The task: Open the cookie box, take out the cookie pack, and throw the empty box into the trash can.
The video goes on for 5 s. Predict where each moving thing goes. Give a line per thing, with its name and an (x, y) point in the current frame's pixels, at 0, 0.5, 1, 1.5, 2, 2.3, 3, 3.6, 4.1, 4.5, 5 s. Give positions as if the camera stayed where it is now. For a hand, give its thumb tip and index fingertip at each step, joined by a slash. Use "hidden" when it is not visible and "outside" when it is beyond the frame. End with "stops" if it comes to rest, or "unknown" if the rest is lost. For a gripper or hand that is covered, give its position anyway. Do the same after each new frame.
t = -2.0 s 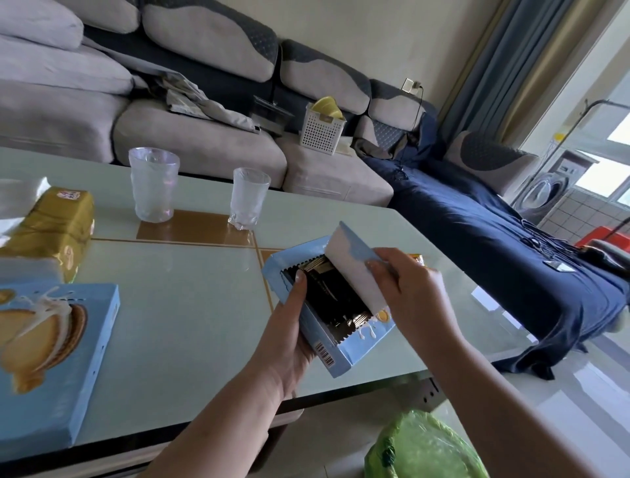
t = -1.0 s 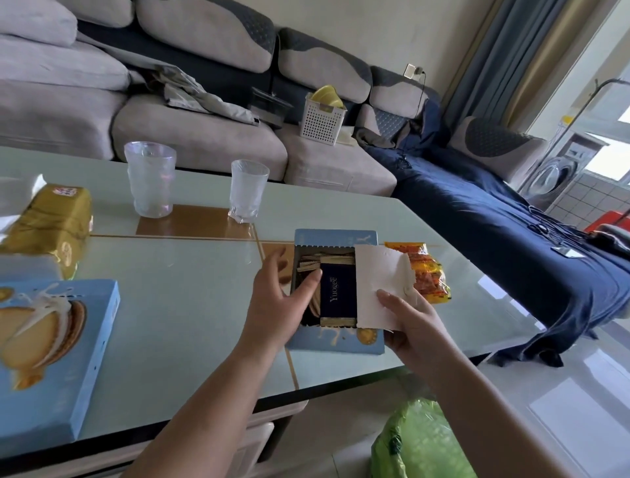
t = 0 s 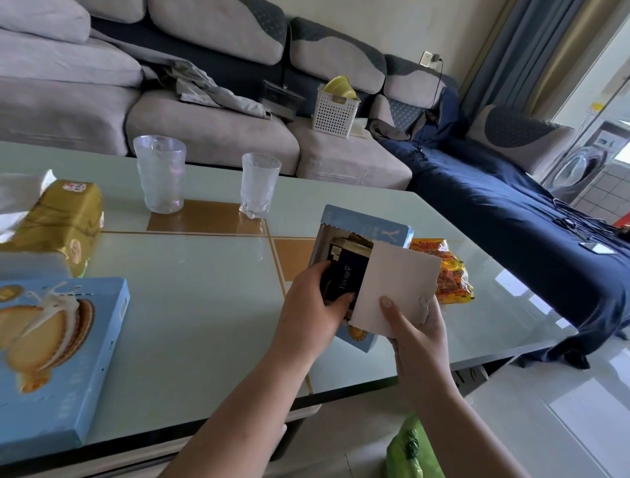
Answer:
light blue cookie box: (360, 276) (358, 278) (363, 282) (349, 284) (319, 268) (316, 275) (333, 279) (410, 322) (434, 337) (448, 336) (488, 339)
bunch of navy and gold cookie packs: (345, 274) (350, 275) (352, 277) (313, 251) (183, 248) stops
left hand: (353, 289)/(340, 257) (360, 294)/(345, 255) (364, 297)/(354, 257) (326, 260)/(306, 240) (196, 249)/(184, 237) (194, 252)/(171, 242) (283, 244)/(267, 237) (381, 328)/(381, 313) (424, 338)/(395, 296) (431, 342)/(418, 316) (455, 336)/(472, 335)
right hand: (383, 301)/(400, 276) (389, 309)/(396, 276) (388, 307)/(401, 284) (392, 297)/(397, 277) (358, 270)/(363, 257) (356, 277)/(360, 262) (384, 285)/(371, 270) (468, 339)/(437, 311) (445, 383)/(454, 351) (491, 368)/(505, 337) (523, 374)/(541, 356)

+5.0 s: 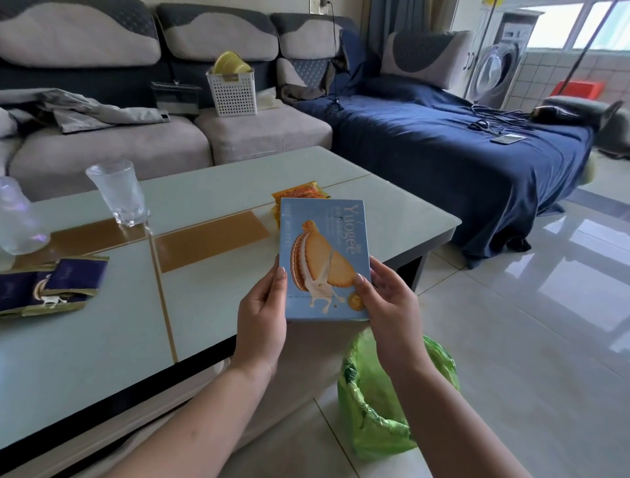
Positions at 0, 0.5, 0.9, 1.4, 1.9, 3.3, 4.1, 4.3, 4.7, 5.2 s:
light blue cookie box: (324, 258) (388, 249) (400, 240) (389, 232) stops
light blue cookie box: outside outside outside outside outside (207, 297) (273, 285) (276, 282) (260, 292) (257, 294)
left hand: (283, 266)/(299, 260) (353, 243)/(359, 245) (376, 234)/(366, 223) (358, 227)/(362, 216) (60, 350)/(72, 336) (115, 319)/(84, 277) (207, 292)/(211, 261) (195, 267)/(208, 259) (195, 275)/(241, 266) (197, 287)/(239, 272)
right hand: (354, 277)/(362, 256) (420, 267)/(414, 257) (437, 244)/(423, 250) (429, 249)/(428, 245) (154, 317)/(139, 316) (188, 333)/(188, 324) (253, 298)/(292, 232) (262, 287)/(291, 251) (231, 305)/(252, 263) (231, 302)/(226, 270)

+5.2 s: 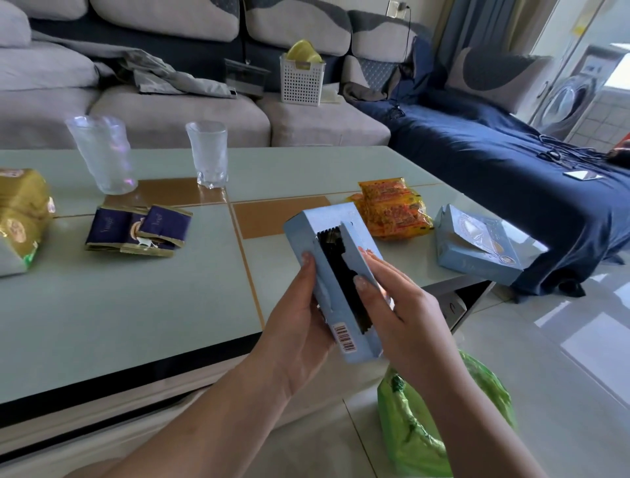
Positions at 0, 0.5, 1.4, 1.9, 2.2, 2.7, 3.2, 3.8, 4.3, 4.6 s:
light blue cookie box: (340, 279) (351, 285) (351, 255) (342, 251) (347, 247) (354, 247) (348, 246) (314, 235) (309, 230) (298, 227)
bunch of navy and gold cookie packs: (343, 276) (333, 283) (340, 258) (328, 253) (336, 251) (343, 252) (345, 256) (248, 211) (221, 226) (224, 226)
left hand: (314, 256)/(348, 251) (285, 250)/(339, 258) (331, 269)/(310, 234) (337, 259)/(327, 238) (344, 256)/(338, 232) (349, 255)/(333, 232) (350, 260)/(337, 236) (245, 199)/(232, 202) (223, 209)/(201, 210) (226, 210)/(187, 192)
right hand: (354, 278)/(346, 245) (406, 268)/(404, 266) (395, 274)/(403, 260) (376, 280)/(390, 256) (377, 278)/(391, 257) (381, 280)/(395, 261) (386, 283)/(396, 259) (372, 257)/(376, 241) (353, 251)/(359, 234) (343, 247)/(348, 230)

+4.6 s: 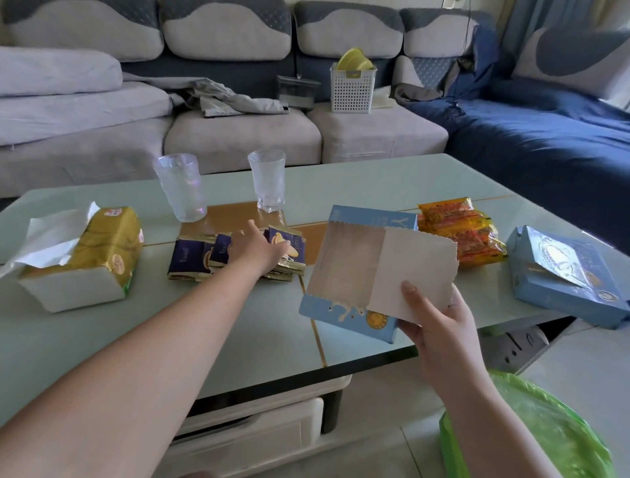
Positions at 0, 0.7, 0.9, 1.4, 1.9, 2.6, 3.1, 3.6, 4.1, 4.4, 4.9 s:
light blue cookie box: (565, 276) (565, 276) (565, 276) (565, 276) (565, 276) (582, 314) outside outside (535, 476) outside (509, 469)
light blue cookie box: (360, 272) (435, 292) (516, 293) (603, 307) (620, 232) (585, 267) (622, 438) (539, 466) (536, 444) (523, 453) (512, 443)
bunch of navy and gold cookie packs: (282, 250) (295, 257) stops
left hand: (284, 239)/(249, 221) (409, 286)/(404, 271) (495, 290)/(478, 268) (607, 305)/(598, 259) (611, 209)/(615, 207) (571, 250)/(574, 253) outside (520, 416)/(528, 452) (542, 393)/(531, 432) (529, 412)/(510, 435) (521, 407)/(520, 407)
right hand: (405, 286)/(411, 266) (566, 305)/(521, 292) outside/(600, 278) outside outside outside outside outside (599, 453)/outside (569, 452)/(566, 472) (579, 421)/(567, 409)

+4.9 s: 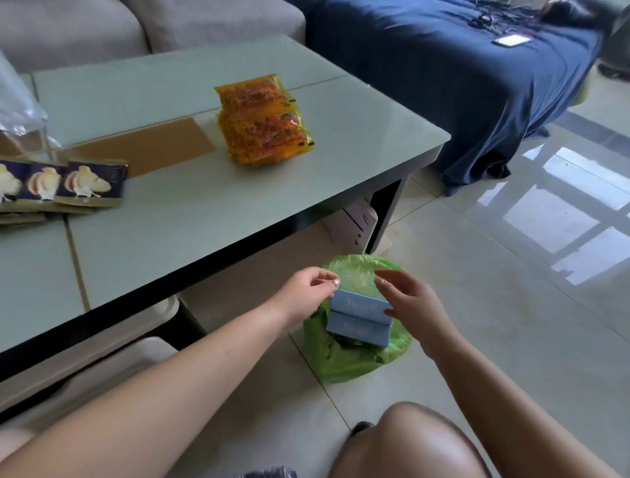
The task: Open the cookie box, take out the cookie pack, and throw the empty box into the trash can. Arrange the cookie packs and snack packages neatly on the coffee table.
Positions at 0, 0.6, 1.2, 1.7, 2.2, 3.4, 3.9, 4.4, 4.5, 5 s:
left hand: (337, 281)/(339, 281) outside outside outside outside outside outside outside outside outside
right hand: (376, 277)/(372, 270) (115, 223)/(100, 220) outside outside outside outside outside outside outside outside

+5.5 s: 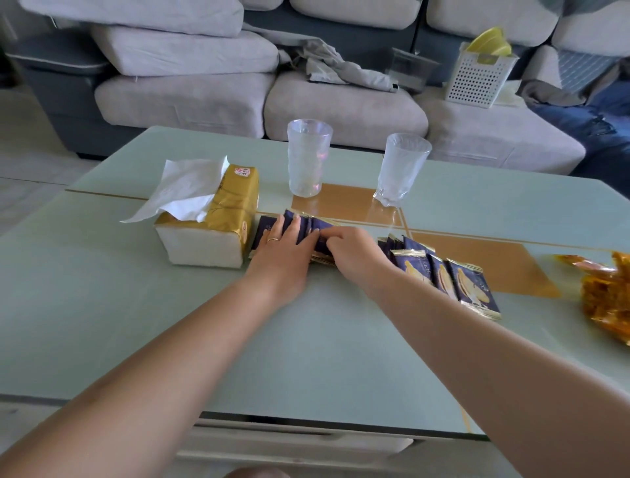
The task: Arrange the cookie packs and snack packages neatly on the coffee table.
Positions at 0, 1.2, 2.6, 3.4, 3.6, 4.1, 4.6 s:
bunch of navy and gold cookie packs: (441, 276) (437, 273) (451, 279) (395, 244) (407, 246) (423, 256) (426, 259)
left hand: (297, 256)/(316, 222) (450, 258)/(396, 222) (459, 291)/(416, 232) (383, 244)/(387, 247) (405, 251)/(396, 246) (428, 271)/(415, 233) (566, 273)/(561, 258)
right hand: (333, 242)/(313, 242) (439, 287)/(447, 264) (429, 299)/(445, 259) (390, 243)/(397, 258) (414, 240)/(413, 252) (454, 262)/(424, 251) (614, 267)/(608, 246)

